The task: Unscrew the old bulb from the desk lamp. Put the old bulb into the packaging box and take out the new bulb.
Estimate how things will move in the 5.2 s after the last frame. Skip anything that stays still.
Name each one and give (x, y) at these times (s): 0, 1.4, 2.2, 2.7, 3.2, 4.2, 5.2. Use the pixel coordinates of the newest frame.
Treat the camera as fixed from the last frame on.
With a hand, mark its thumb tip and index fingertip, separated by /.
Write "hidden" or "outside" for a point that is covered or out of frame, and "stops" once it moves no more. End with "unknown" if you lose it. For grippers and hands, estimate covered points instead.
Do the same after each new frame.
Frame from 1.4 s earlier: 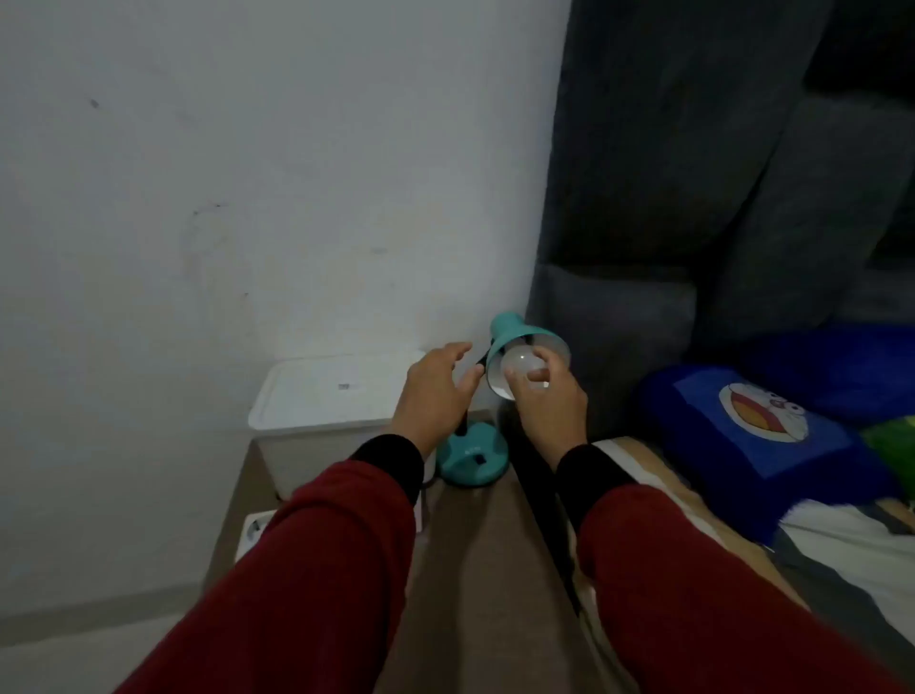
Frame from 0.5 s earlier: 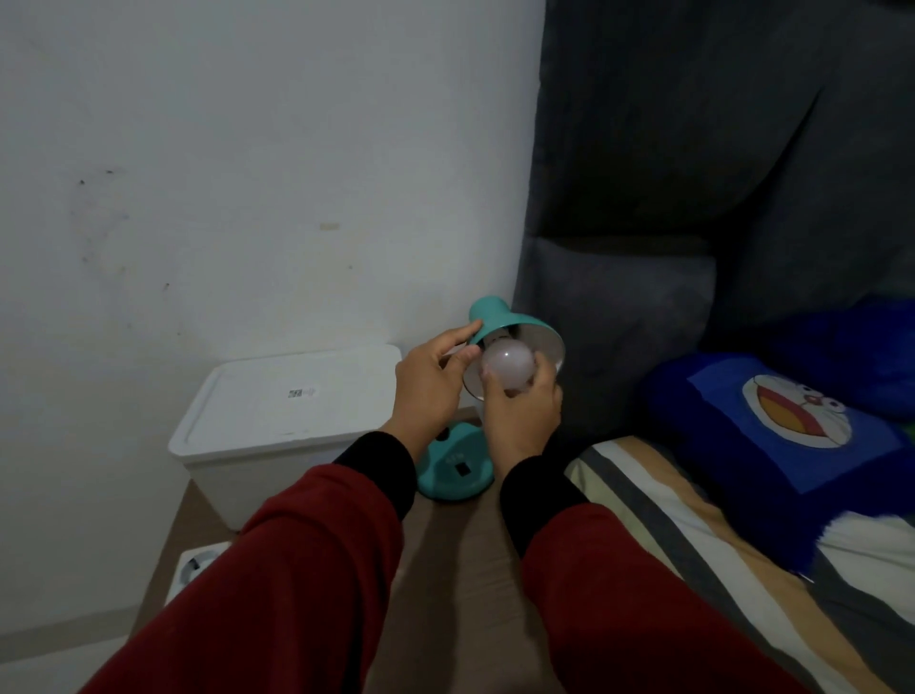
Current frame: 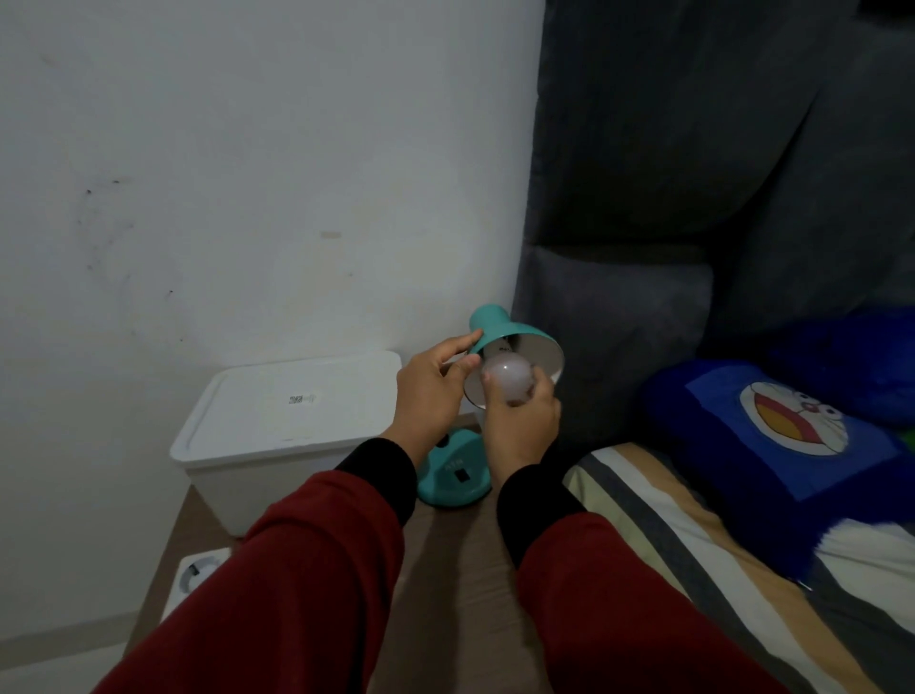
small white light bulb: (508, 375) (513, 369) (511, 371) (512, 373) (519, 371) (527, 382) (451, 521)
left hand: (475, 353)/(481, 329) (477, 353)/(483, 328) (478, 352)/(484, 327) (479, 355)/(485, 330) (481, 354)/(486, 329) (479, 354)/(477, 320) (342, 536)/(336, 503)
right hand: (487, 369)/(530, 359) (484, 373)/(536, 351) (481, 372)/(534, 355) (493, 365)/(533, 347) (491, 376)/(531, 345) (503, 385)/(535, 351) (431, 537)/(447, 488)

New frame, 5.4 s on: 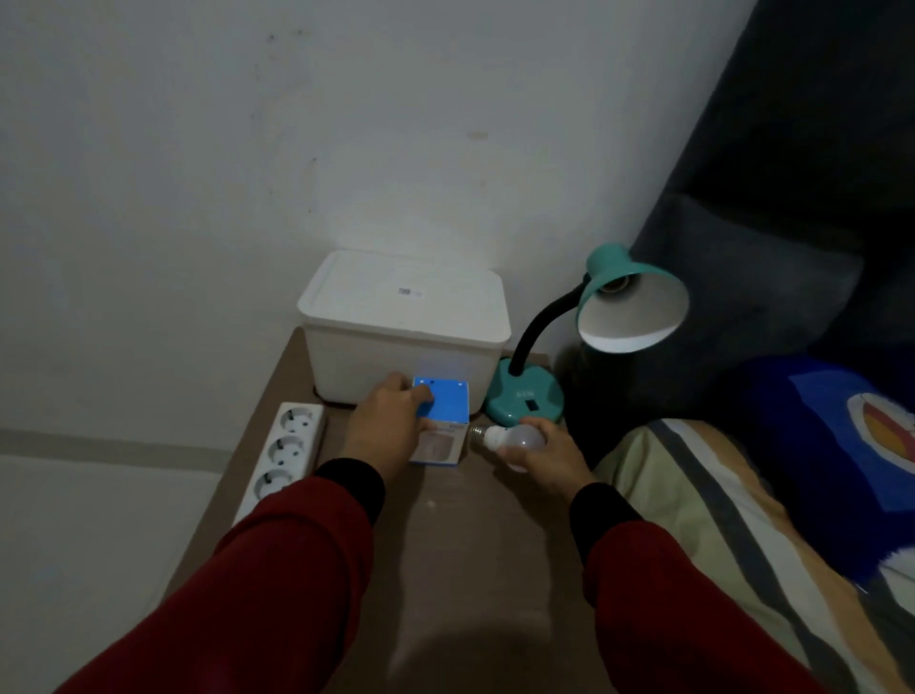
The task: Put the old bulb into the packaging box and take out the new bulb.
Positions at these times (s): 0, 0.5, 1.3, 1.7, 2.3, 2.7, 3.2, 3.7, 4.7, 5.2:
small white light bulb: (515, 441) (503, 443) (500, 435) stops
larger white light bulb: hidden hidden hidden hidden hidden (443, 425) (440, 410) (434, 405) (511, 374) (526, 354)
left hand: (429, 415)/(427, 388) (430, 415)/(427, 387) (428, 419)/(417, 372) (433, 417)/(423, 377) (432, 415)/(424, 366) (437, 403)/(432, 358) (437, 447)/(428, 362) (421, 443)/(413, 371) (429, 448)/(421, 389) (448, 401)/(456, 372)
right hand: (501, 455)/(517, 422) (483, 452)/(512, 414) (471, 414)/(487, 387) (477, 403)/(483, 387) (470, 380)/(470, 373) (467, 366)/(476, 356) (448, 418)/(447, 384) (440, 427)/(434, 379) (518, 370)/(533, 354) (541, 346)/(550, 326)

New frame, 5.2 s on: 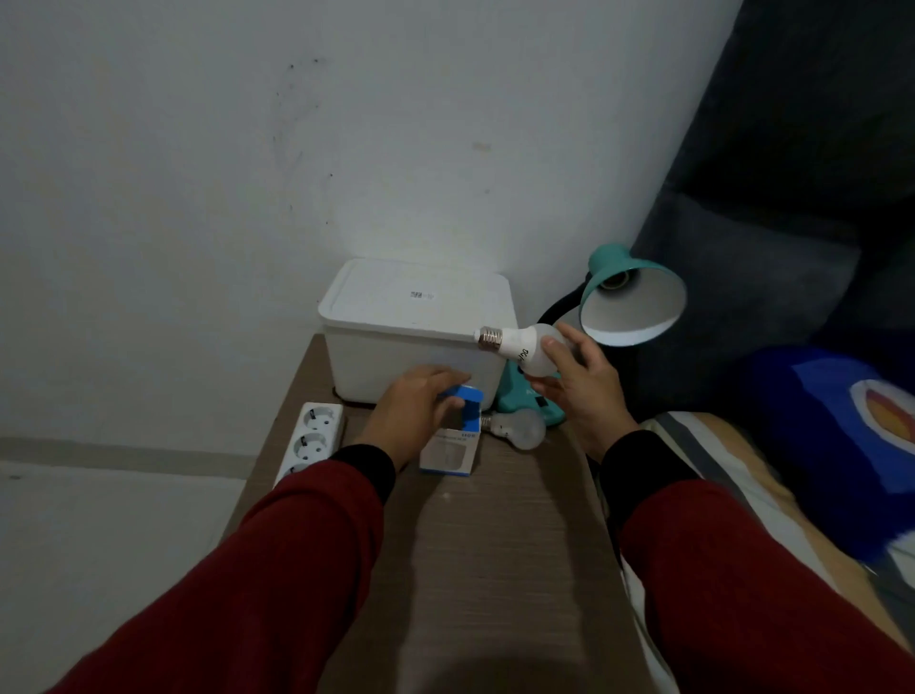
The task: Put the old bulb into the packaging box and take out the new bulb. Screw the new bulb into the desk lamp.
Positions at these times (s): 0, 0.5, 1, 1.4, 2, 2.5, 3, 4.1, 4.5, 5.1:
larger white light bulb: (530, 348) (523, 354) (626, 336) (654, 323) (626, 304) (639, 301) stops
left hand: (459, 396)/(466, 369) (450, 429)/(457, 407) (505, 337)/(503, 308) (612, 284)/(628, 249) (605, 282)/(627, 257) stops
right hand: (545, 340)/(552, 322) (534, 348)/(542, 327) (633, 333)/(649, 317) (623, 325)/(662, 306) (595, 302)/(628, 304) (628, 286)/(647, 291) (616, 298)/(645, 307) (618, 293)/(640, 313) (638, 290)/(630, 316) (629, 291)/(636, 313)

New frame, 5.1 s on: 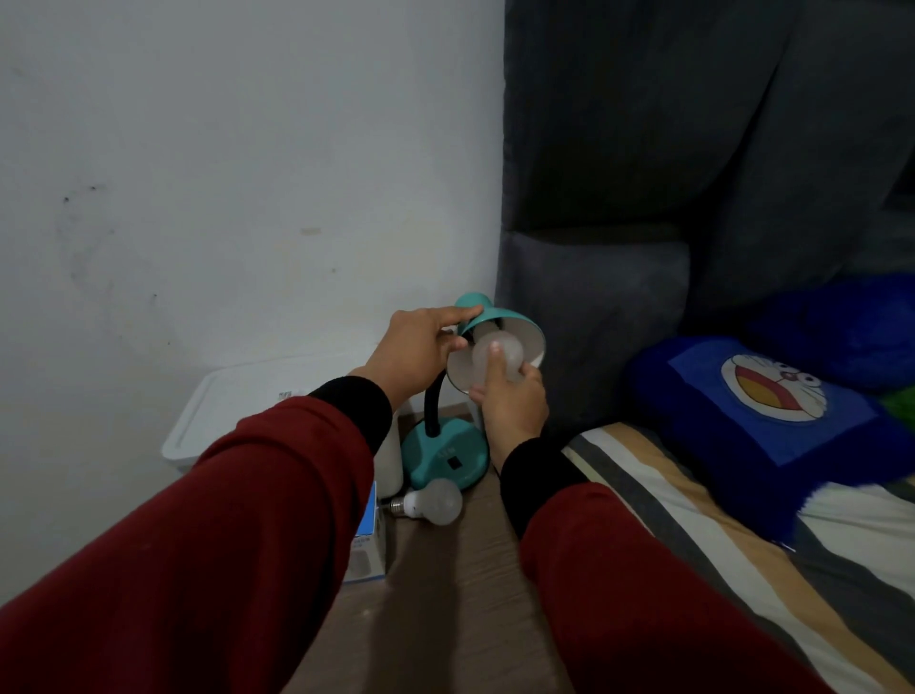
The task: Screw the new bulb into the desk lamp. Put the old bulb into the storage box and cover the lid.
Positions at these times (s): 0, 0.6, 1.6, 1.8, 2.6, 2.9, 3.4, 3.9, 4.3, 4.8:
white storage box lid: (265, 395) (265, 395) (265, 395) (265, 395) (265, 395) (257, 401) (267, 399) (259, 381) (243, 413) (287, 657)
left hand: (458, 343)/(474, 310) (455, 341)/(473, 310) (458, 340)/(476, 305) (462, 341)/(464, 283) (242, 427)/(226, 406) (217, 455)/(190, 408) (234, 454)/(190, 407) (216, 430)/(173, 391) (188, 488)/(128, 425) outside/(131, 692)
right hand: (483, 343)/(505, 357) (480, 339)/(506, 349) (461, 346)/(507, 350) (469, 378)/(505, 364) (381, 440)/(412, 419) (328, 446)/(345, 386) (327, 431)/(356, 393) (314, 404)/(348, 373) (311, 459)/(359, 397) outside/(432, 601)

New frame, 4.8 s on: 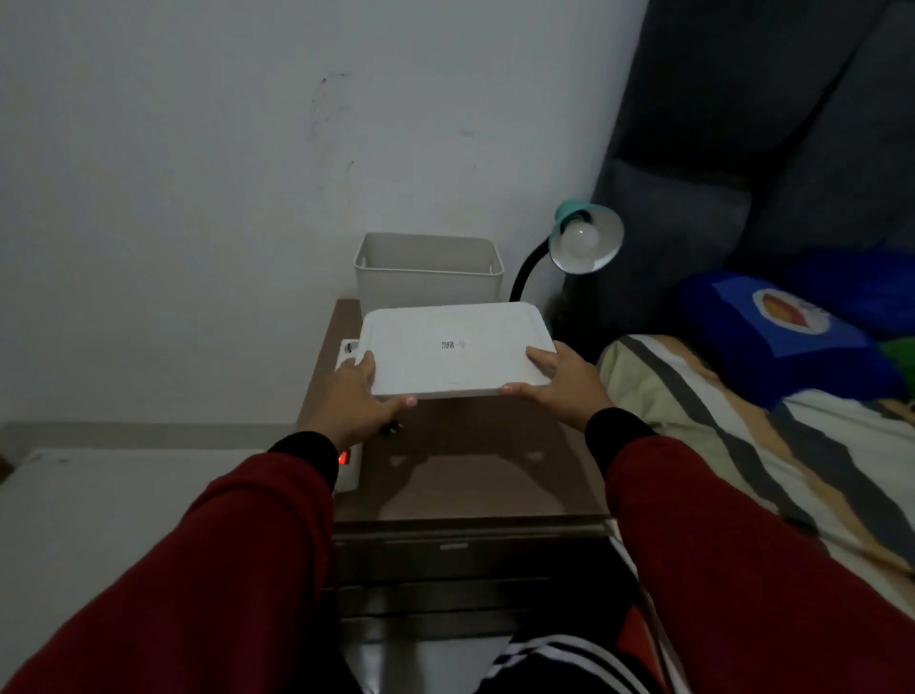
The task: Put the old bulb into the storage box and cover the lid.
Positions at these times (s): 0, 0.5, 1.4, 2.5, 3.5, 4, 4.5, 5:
small white light bulb: (510, 348) (510, 348) (510, 348) (524, 314) (451, 262) stops
white storage box lid: (453, 346) (464, 428) (460, 456) stops
left hand: (415, 396)/(368, 348) (437, 482)/(387, 443) (412, 374)/(390, 364) (416, 320)/(398, 313) (408, 256)/(397, 256) (405, 267)/(395, 261) (393, 247)/(384, 238) (402, 345)/(383, 326)
right hand: (499, 389)/(529, 352) (512, 469)/(535, 426) (513, 382)/(519, 371) (515, 324)/(527, 298) (449, 267)/(454, 250) (444, 268)/(452, 244) (474, 251)/(477, 241) (501, 347)/(505, 327)

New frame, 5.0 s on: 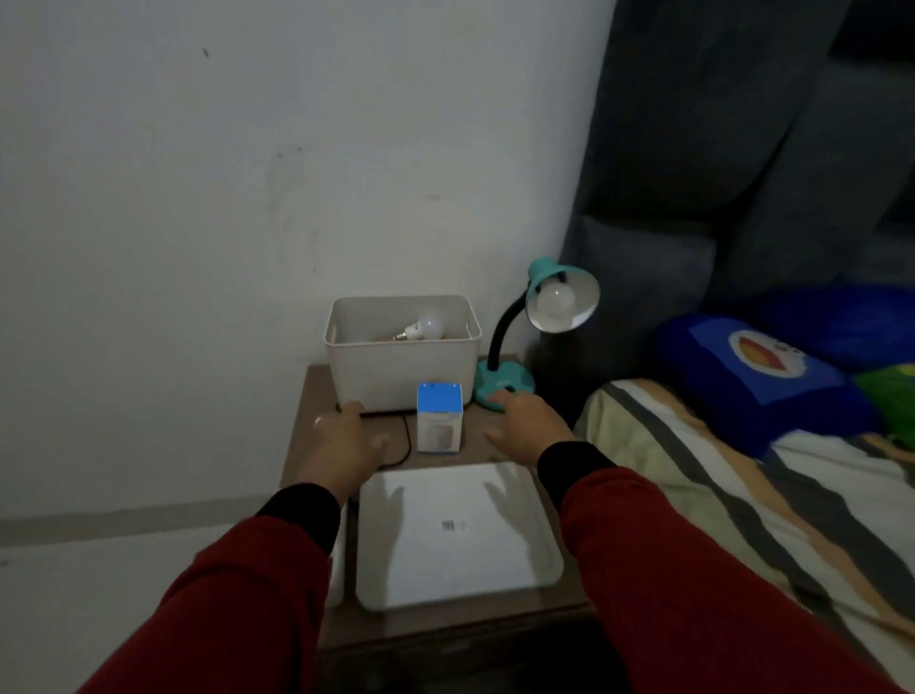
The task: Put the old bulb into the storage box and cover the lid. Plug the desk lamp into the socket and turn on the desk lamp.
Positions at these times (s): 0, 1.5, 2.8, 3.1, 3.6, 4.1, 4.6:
white storage box lid: (453, 529) (438, 411) (402, 314) stops
left hand: (382, 434)/(359, 412) (412, 461)/(365, 441) (373, 321)/(337, 310) (375, 324)/(339, 311) (347, 329)/(323, 330) (291, 359)/(270, 359) (297, 501)/(284, 493)
right hand: (488, 429)/(489, 402) (482, 448)/(513, 426) (444, 317)/(462, 331) (446, 315)/(461, 328) (454, 327)/(462, 326) (413, 366)/(424, 366) (352, 502)/(360, 486)

